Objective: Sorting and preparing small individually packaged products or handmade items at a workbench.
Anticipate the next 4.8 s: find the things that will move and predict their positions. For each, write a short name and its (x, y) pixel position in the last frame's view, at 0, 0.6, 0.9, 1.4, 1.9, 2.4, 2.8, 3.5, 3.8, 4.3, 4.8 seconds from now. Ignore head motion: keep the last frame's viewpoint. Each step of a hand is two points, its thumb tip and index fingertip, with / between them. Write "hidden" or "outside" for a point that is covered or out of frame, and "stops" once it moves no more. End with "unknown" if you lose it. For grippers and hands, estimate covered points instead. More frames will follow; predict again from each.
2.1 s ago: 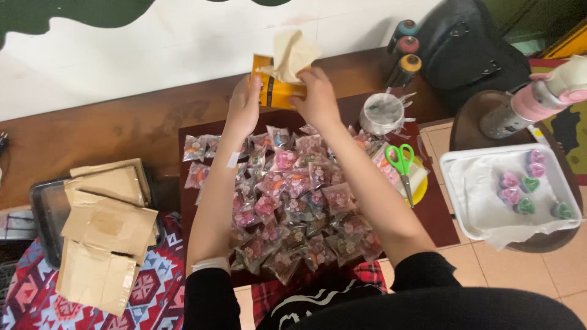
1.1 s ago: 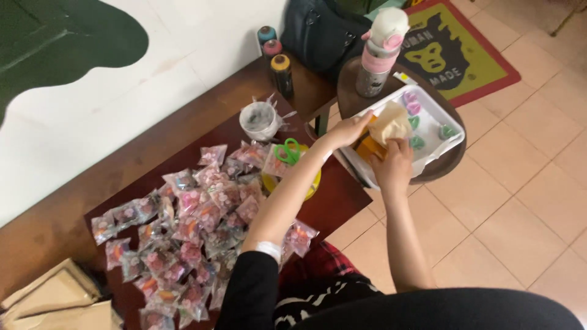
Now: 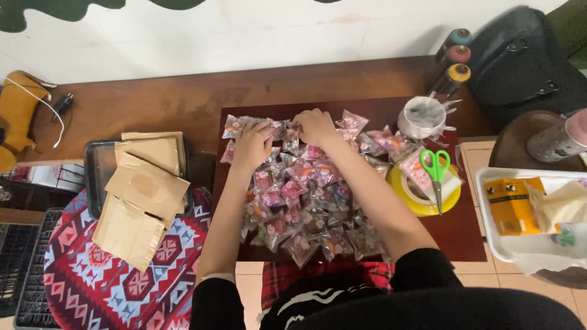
clear packet with brown charms: hidden hidden hidden hidden hidden hidden hidden (284, 158) (277, 160) (271, 156) (271, 156)
clear packet with pink flower charms: hidden hidden hidden (365, 126) (353, 127) (345, 122) (346, 124) stops
left hand: (271, 139)/(273, 130) (297, 158)/(296, 144) (293, 158)/(289, 148) (296, 156)/(292, 139) (306, 129)/(312, 120) (319, 134)/(314, 121) (276, 159)/(272, 149) (245, 164)/(242, 148) (269, 173)/(260, 160) (222, 167)/(219, 153) (239, 186)/(223, 178)
right hand: (301, 130)/(294, 125) (310, 135)/(310, 113) (320, 128)/(322, 115) (325, 137)/(316, 112) (355, 129)/(349, 115) (346, 127)/(338, 112) (327, 132)/(322, 124) (292, 166)/(281, 155) (282, 164)/(275, 159) (290, 177)/(287, 163) (295, 172)/(294, 166)

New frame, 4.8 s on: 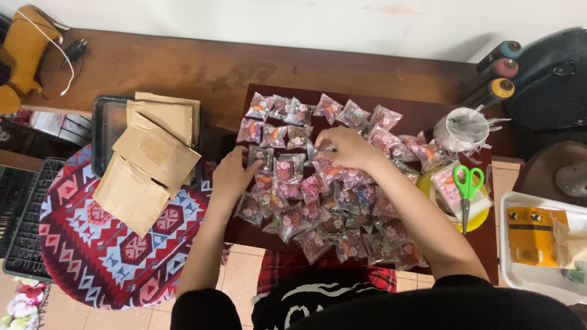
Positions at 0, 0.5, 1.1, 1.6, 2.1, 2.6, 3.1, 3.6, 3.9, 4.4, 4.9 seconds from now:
clear packet with grey-green charms: (260, 158) (247, 154) (247, 158) (241, 151) stops
clear packet with carrot charm: (263, 180) (263, 180) (263, 180) (263, 178) (266, 159) stops
clear packet with green charms: hidden hidden hidden hidden hidden (270, 198) (270, 198) (261, 199) (255, 186) (262, 181) (262, 180)
left hand: (259, 163)/(244, 153) (244, 151)/(238, 140) (252, 172)/(246, 148) (244, 190)/(242, 166) (245, 183)/(241, 163) (265, 177)/(264, 159) (267, 177)/(263, 158) (273, 208)/(262, 190) (265, 192)/(258, 175) (256, 187)/(253, 166) (241, 220)/(242, 202)
right hand: (319, 157)/(318, 150) (330, 136)/(329, 126) (334, 139)/(330, 142) (270, 177)/(274, 171) (273, 153)/(277, 149) (293, 157)/(292, 147) (294, 188)/(295, 169) (292, 186)/(295, 167) (299, 186)/(298, 166) (291, 189)/(293, 178) (290, 216)/(288, 194)

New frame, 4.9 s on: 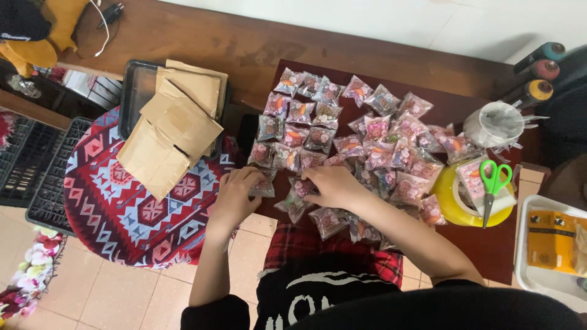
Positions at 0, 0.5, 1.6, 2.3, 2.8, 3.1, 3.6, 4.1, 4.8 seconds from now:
clear packet with pink and orange charms: (349, 146) (349, 146) (349, 146) (348, 149) (315, 100) (316, 98) (316, 98) (316, 98) hidden
left hand: (259, 197)/(262, 180) (291, 214)/(282, 191) (299, 118)/(303, 88) (287, 101)/(290, 86) (284, 89)/(281, 74) (284, 89)/(282, 76) (299, 105)/(294, 83) (295, 106)/(288, 85) (295, 83)/(284, 60)
right hand: (307, 200)/(307, 178) (307, 199)/(319, 182) (304, 101)/(313, 76) (347, 160)/(345, 150) (312, 107)/(316, 98) (344, 123)/(349, 107) (358, 131)/(359, 118) (356, 137)/(354, 119) (315, 95)/(317, 75)

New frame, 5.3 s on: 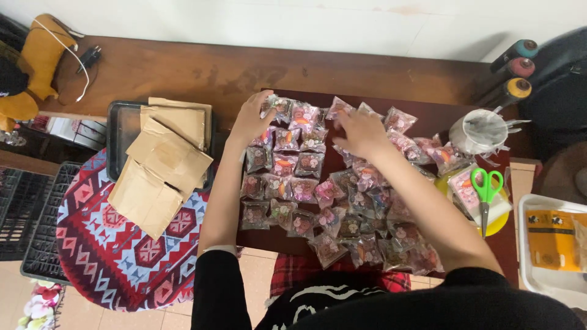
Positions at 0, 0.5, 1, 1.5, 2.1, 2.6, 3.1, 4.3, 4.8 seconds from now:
clear packet with bright pink charms: hidden hidden hidden hidden (340, 142) (298, 144) stops
left hand: (274, 111)/(270, 91) (267, 139)/(253, 125) (265, 128)/(254, 115) (257, 156)/(244, 139) (262, 150)/(249, 129) (266, 155)/(253, 135) (330, 201)/(324, 175) (271, 151)/(261, 139) (269, 161)/(251, 140)
right hand: (335, 143)/(341, 127) (347, 155)/(345, 141) (306, 148)/(303, 132) (328, 139)/(331, 126) (333, 160)/(343, 143) (298, 155)/(300, 123) (364, 183)/(364, 163) (316, 160)/(320, 126) (307, 184)/(308, 161)

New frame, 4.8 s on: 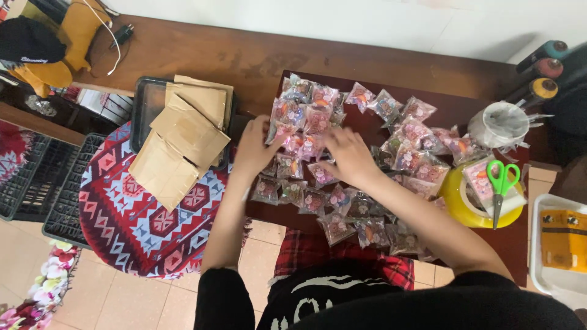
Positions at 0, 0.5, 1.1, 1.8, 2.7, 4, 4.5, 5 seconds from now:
left hand: (285, 139)/(269, 118) (281, 172)/(270, 157) (325, 221)/(320, 198) (337, 243)/(343, 226) (285, 208)/(286, 196) (278, 198)/(277, 169) (286, 195)/(284, 173) (287, 196)/(286, 170)
right hand: (321, 166)/(323, 143) (324, 185)/(321, 168) (352, 200)/(351, 184) (285, 171)/(283, 157) (312, 191)/(313, 175) (362, 179)/(360, 159) (321, 190)/(315, 170) (310, 204)/(301, 184)

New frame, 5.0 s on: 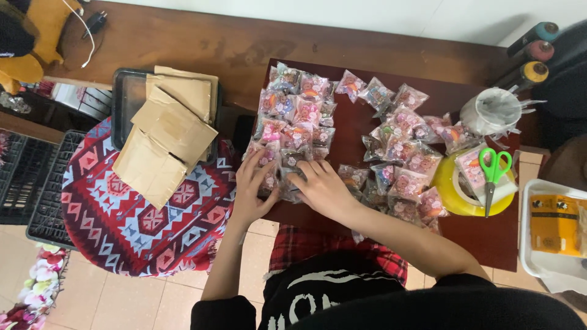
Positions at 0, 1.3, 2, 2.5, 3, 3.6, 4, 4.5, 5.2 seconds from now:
clear packet with pink and orange charms: (350, 85) (350, 85) (350, 85) (350, 85) (350, 85) (346, 81) (317, 93) (312, 84) (312, 84)
clear packet with dark charms: (376, 94) (376, 94) (376, 94) (376, 94) (376, 94) (376, 94) (376, 94) (339, 120) (287, 155)
left hand: (277, 189)/(274, 162) (259, 172)/(249, 150) (281, 116)/(271, 94) (296, 115)/(286, 86) (263, 130)/(255, 111) (274, 132)/(264, 106) (263, 129)/(258, 109) (275, 138)/(269, 119) (256, 131)/(260, 117)
right hand: (300, 196)/(290, 176) (349, 140)/(344, 115) (338, 107)/(342, 86) (391, 132)/(396, 103) (289, 121)/(287, 98) (342, 93)/(349, 66) (325, 109)/(318, 84) (343, 92)/(347, 73) (284, 178)/(276, 156)

